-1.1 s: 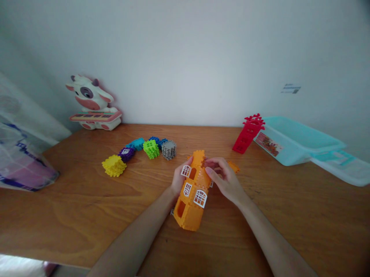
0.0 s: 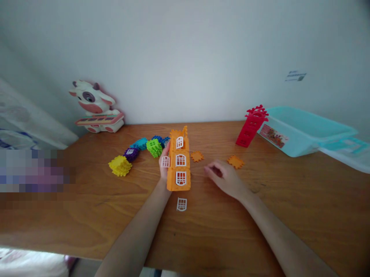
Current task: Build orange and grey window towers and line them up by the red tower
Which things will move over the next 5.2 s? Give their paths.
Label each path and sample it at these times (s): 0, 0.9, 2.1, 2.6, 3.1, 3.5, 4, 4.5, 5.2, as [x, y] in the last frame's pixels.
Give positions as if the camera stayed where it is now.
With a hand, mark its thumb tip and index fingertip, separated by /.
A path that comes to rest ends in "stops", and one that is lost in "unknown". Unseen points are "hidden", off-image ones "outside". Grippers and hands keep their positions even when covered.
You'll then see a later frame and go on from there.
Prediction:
orange block tower with white windows: [179, 162] [198, 179] [200, 181] [200, 186] [197, 187] [199, 179] [199, 172] [201, 172] [209, 169]
white window piece: [182, 205] [226, 191] [310, 141] hidden hidden hidden hidden hidden hidden
orange square tile: [235, 162] [235, 162] [235, 162] [234, 162] [234, 158] [231, 159] [224, 162] hidden hidden
left hand: [169, 142]/[181, 140] [200, 156]/[206, 163] [205, 160]/[208, 163] [209, 165]/[208, 161] [203, 162]/[206, 165] [199, 159]/[205, 157] [196, 151]/[197, 152] [196, 151]/[197, 152] [195, 150]/[199, 146]
right hand: [205, 169]/[205, 173] [219, 188]/[222, 188] [299, 135]/[307, 133] [228, 166]/[231, 159] [229, 161]/[228, 152] [227, 154]/[227, 150] [225, 166]/[213, 152] [219, 171]/[207, 155] [214, 164]/[207, 161]

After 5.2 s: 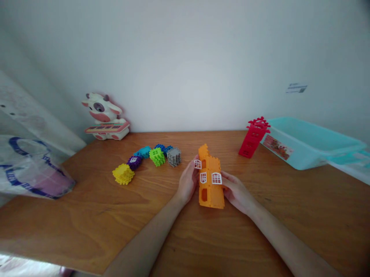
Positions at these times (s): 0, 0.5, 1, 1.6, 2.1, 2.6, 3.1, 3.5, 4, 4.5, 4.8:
orange block tower with white windows: [210, 180] [208, 180] [208, 181] [200, 177] [203, 180] [198, 183] [195, 193] [199, 194] [200, 198] [200, 201] [207, 206]
orange square tile: hidden hidden hidden [219, 181] [219, 184] [228, 176] [235, 169] [233, 171] [240, 171] [223, 171] [221, 173]
left hand: [196, 161]/[201, 156] [202, 164]/[199, 158] [200, 163]/[202, 159] [195, 163]/[208, 166] [197, 163]/[206, 163] [201, 166]/[205, 164] [204, 178]/[205, 163] [209, 177]/[206, 163] [210, 177]/[207, 164] [205, 167]/[208, 164] [212, 173]/[212, 167]
right hand: [215, 176]/[208, 172] [212, 178]/[206, 171] [211, 179]/[204, 173] [221, 168]/[210, 165] [204, 199]/[209, 164] [222, 169]/[224, 157] [229, 164]/[229, 161] [228, 164]/[224, 159] [241, 159]/[233, 166] [225, 168]/[226, 165] [222, 170]/[221, 165]

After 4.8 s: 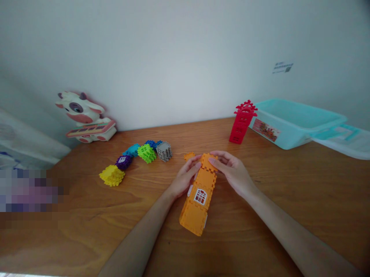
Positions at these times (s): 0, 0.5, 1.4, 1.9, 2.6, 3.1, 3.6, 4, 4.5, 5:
orange block tower with white windows: [199, 196] [200, 198] [195, 195] [193, 195] [191, 197] [182, 178] [187, 171] [192, 176] [192, 185] [188, 190]
orange square tile: [209, 162] [209, 163] [209, 165] [209, 167] [209, 170] hidden hidden hidden hidden hidden
orange square tile: [190, 156] [190, 156] [190, 156] [190, 156] [190, 156] [197, 161] [204, 166] [216, 159] [227, 152] [226, 158]
left hand: [201, 163]/[202, 157] [201, 164]/[201, 159] [201, 162]/[207, 159] [200, 162]/[207, 168] [202, 165]/[206, 163] [177, 149]/[193, 153] [178, 149]/[193, 153] [183, 153]/[196, 155] [187, 153]/[202, 157] [195, 164]/[202, 164]
right hand: [210, 159]/[210, 154] [207, 161]/[210, 156] [203, 164]/[209, 161] [202, 165]/[209, 163] [223, 152]/[220, 154] [202, 171]/[195, 165] [199, 169]/[203, 164] [209, 161]/[214, 153] [219, 154]/[219, 148] unknown

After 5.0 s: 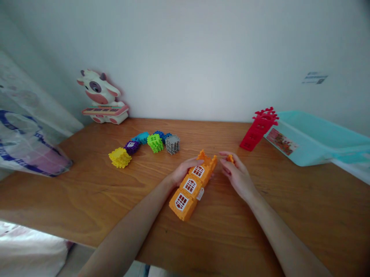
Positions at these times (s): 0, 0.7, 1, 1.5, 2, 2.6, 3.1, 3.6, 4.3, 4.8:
orange block tower with white windows: [193, 186] [190, 192] [191, 182] [193, 175] [193, 177] stops
orange square tile: [237, 163] [234, 172] [226, 180] [220, 183] [224, 183] [227, 177] [240, 165] [221, 168] [215, 177] [213, 177]
left hand: [203, 162]/[210, 164] [203, 185]/[206, 173] [199, 191]/[208, 175] [204, 185]/[208, 167] [205, 188]/[207, 170] [205, 188]/[207, 170] [206, 190]/[206, 170] [206, 189]/[206, 169] [206, 188]/[206, 167] [207, 186]/[211, 168]

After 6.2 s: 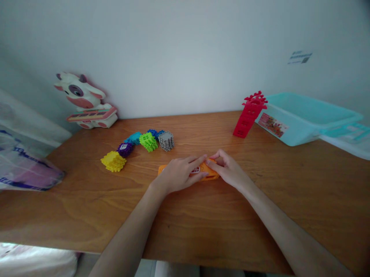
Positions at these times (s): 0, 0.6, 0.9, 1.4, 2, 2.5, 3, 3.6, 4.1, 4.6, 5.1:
orange block tower with white windows: [193, 171] [193, 169] [189, 144] [199, 141] [198, 141] [205, 139] [207, 147] [206, 148] [211, 139] [232, 124] [227, 116]
left hand: [206, 174]/[207, 158] [204, 177]/[199, 158] [194, 153]/[183, 139] [203, 158]/[197, 150] [198, 158]/[203, 150] [206, 162]/[199, 141] [200, 161]/[193, 144] [199, 155]/[185, 136] [209, 166]/[208, 149] [210, 167]/[212, 165] [210, 167]/[211, 168]
right hand: [205, 159]/[211, 162] [211, 152]/[213, 154] [224, 144]/[221, 148] [201, 170]/[199, 156] [206, 160]/[202, 147] [209, 154]/[205, 152] [222, 147]/[225, 143] [216, 158]/[219, 137] [216, 152]/[224, 135] [220, 140]/[227, 145] [215, 130]/[226, 133]

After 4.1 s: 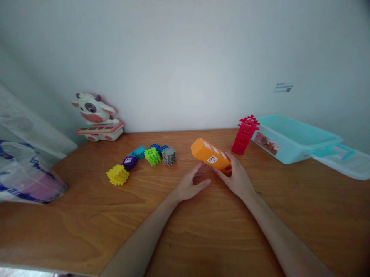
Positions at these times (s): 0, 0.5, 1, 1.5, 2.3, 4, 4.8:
orange block tower with white windows: [211, 155] [230, 143] [225, 134] [223, 136] [223, 136] [223, 136] [226, 134]
red block tower: [245, 135] [245, 135] [245, 135] [245, 135] [249, 134] [253, 134] [253, 133]
left hand: [209, 182]/[209, 165] [211, 183]/[213, 182] [211, 183]/[212, 184] [211, 183]/[211, 186] stops
right hand: [216, 168]/[223, 152] [219, 157]/[226, 161] [215, 147]/[225, 150] [225, 150]/[233, 149] [245, 134]/[254, 124] [246, 150]/[257, 147] [218, 148]/[228, 146]

